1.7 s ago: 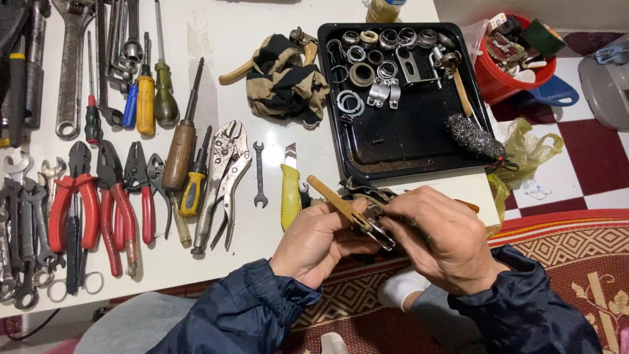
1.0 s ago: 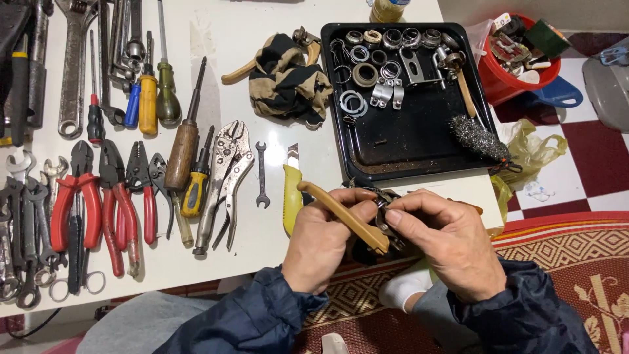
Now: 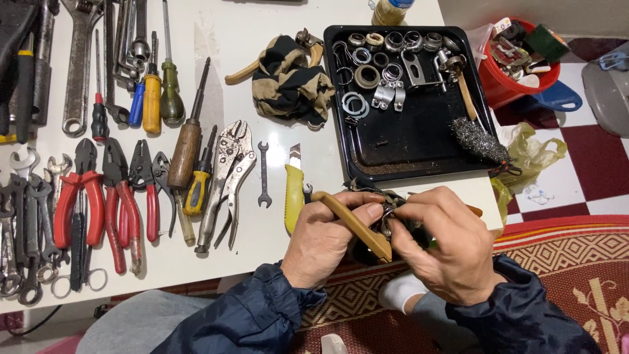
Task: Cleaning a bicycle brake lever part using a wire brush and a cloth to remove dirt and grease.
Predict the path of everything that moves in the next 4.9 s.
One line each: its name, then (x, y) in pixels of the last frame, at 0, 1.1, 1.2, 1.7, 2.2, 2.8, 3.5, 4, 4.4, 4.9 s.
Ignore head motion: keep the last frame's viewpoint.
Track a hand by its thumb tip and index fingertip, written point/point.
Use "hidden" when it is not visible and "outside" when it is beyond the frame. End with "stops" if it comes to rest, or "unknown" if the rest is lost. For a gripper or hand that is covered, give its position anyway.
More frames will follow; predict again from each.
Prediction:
brake lever with tan handle: (369, 232) (378, 239) (379, 240) (379, 247) (379, 247) (379, 239) (377, 243) (378, 239) (382, 242) (383, 246)
left hand: (375, 212)/(381, 205) (377, 217)/(383, 205) (377, 219)/(382, 205) (377, 225)/(382, 213) (373, 227)/(378, 217) (367, 218)/(371, 210) (369, 219)/(371, 214) stops

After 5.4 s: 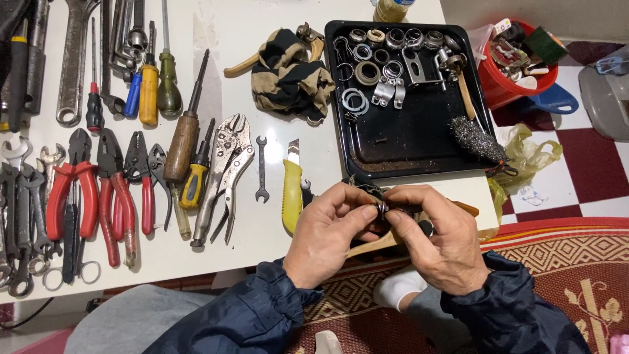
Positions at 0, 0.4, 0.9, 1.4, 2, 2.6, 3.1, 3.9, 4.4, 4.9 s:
brake lever with tan handle: (379, 239) (380, 239) (380, 237) (383, 237) (384, 237) (392, 246) (390, 246) (394, 252) (395, 254) (395, 257)
left hand: (370, 213)/(372, 206) (368, 213)/(371, 207) (371, 216)/(373, 207) (370, 215)/(373, 207) (372, 215)/(375, 208) (379, 225)/(389, 203) (378, 227)/(385, 207) (379, 230)/(388, 211) stops
right hand: (395, 220)/(391, 199) (392, 222)/(388, 208) (392, 219)/(388, 205) (394, 220)/(388, 205) (393, 219)/(391, 206) (402, 221)/(394, 211) (405, 229)/(396, 216) (404, 236)/(398, 221) stops

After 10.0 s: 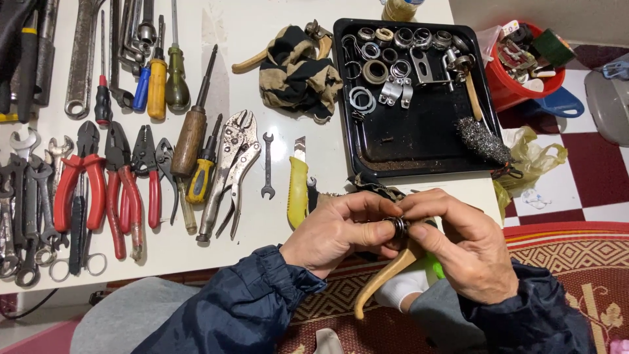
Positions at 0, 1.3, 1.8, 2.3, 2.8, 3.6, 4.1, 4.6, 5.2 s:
brake lever with tan handle: (401, 258) (398, 255) (391, 243) (387, 235) (372, 232) (361, 209) (369, 206) (377, 199) (377, 205)
steel wool scrubber: (483, 141) (483, 141) (483, 141) (483, 141) (483, 141) (481, 131) (472, 128) (416, 164) (420, 176)
left hand: (388, 230)/(398, 215) (385, 225)/(393, 211) (377, 210)/(389, 200) (373, 203)/(388, 204) (377, 210)/(391, 217) (367, 197)/(383, 196) (374, 199)/(382, 200) (380, 197)/(392, 200) (381, 193)/(389, 193)
right hand: (415, 234)/(405, 224) (416, 230)/(403, 215) (422, 218)/(410, 205) (419, 212)/(404, 205) (451, 184)/(450, 171) (479, 156)/(497, 131) (477, 159)/(475, 134) (441, 198)/(433, 167) (446, 201)/(427, 164)

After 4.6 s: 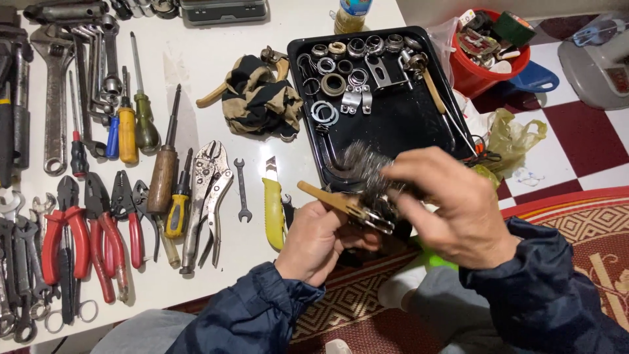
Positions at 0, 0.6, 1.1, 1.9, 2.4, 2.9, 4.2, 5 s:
brake lever with tan handle: (350, 208) (350, 214) (349, 210) (340, 204) (349, 207) (360, 217) (355, 222) (348, 216)
steel wool scrubber: (371, 172) (381, 182) (379, 177) (381, 194) (372, 202) (383, 180) (394, 199) (376, 208)
left hand: (352, 206)/(365, 207) (351, 202)/(362, 200) (348, 204)/(360, 195) (345, 203)/(360, 198) (348, 204)/(363, 203) (364, 208)/(377, 206) (361, 206)/(374, 208) (353, 204)/(365, 206)
right hand: (402, 200)/(387, 173) (410, 202)/(388, 169) (391, 202)/(379, 159) (403, 220)/(383, 184) (394, 215)/(376, 198) (401, 193)/(398, 181) (412, 204)/(397, 190) (400, 223)/(381, 207)

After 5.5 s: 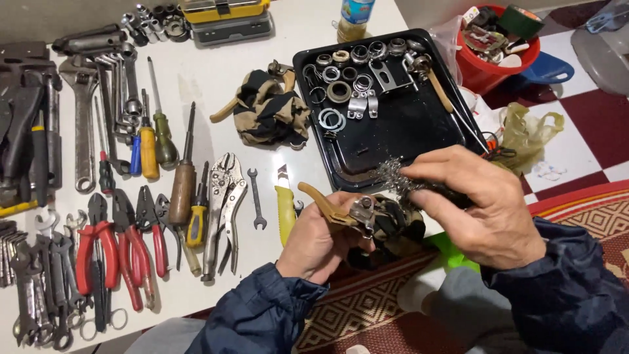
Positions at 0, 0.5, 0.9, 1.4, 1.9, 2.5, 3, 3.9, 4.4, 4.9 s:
brake lever with tan handle: (346, 216) (352, 225) (346, 218) (340, 219) (326, 215) (335, 220) (350, 223) stops
steel wool scrubber: (398, 179) (382, 177) (365, 210) (429, 139) (435, 140) stops
black and tan striped cloth: (392, 226) (392, 226) (392, 226) (392, 226) (392, 226) (379, 219) (363, 210) (361, 210) (378, 220) (395, 213)
left hand: (351, 197)/(366, 200) (357, 206)/(372, 205) (350, 203)/(362, 203) (350, 202)/(365, 202) (334, 196)/(342, 194) (337, 204)/(345, 199) (350, 209)/(354, 207) (363, 218)/(370, 216) (356, 215)/(361, 217) (356, 215)/(363, 216)
right hand: (421, 200)/(408, 178) (398, 188)/(391, 177) (388, 219)/(378, 206) (440, 153)/(446, 140) (427, 157)/(436, 135) (413, 219)/(411, 217) (380, 230)/(373, 216) (380, 224)/(375, 213) (387, 225)/(381, 210) (408, 195)/(399, 186)

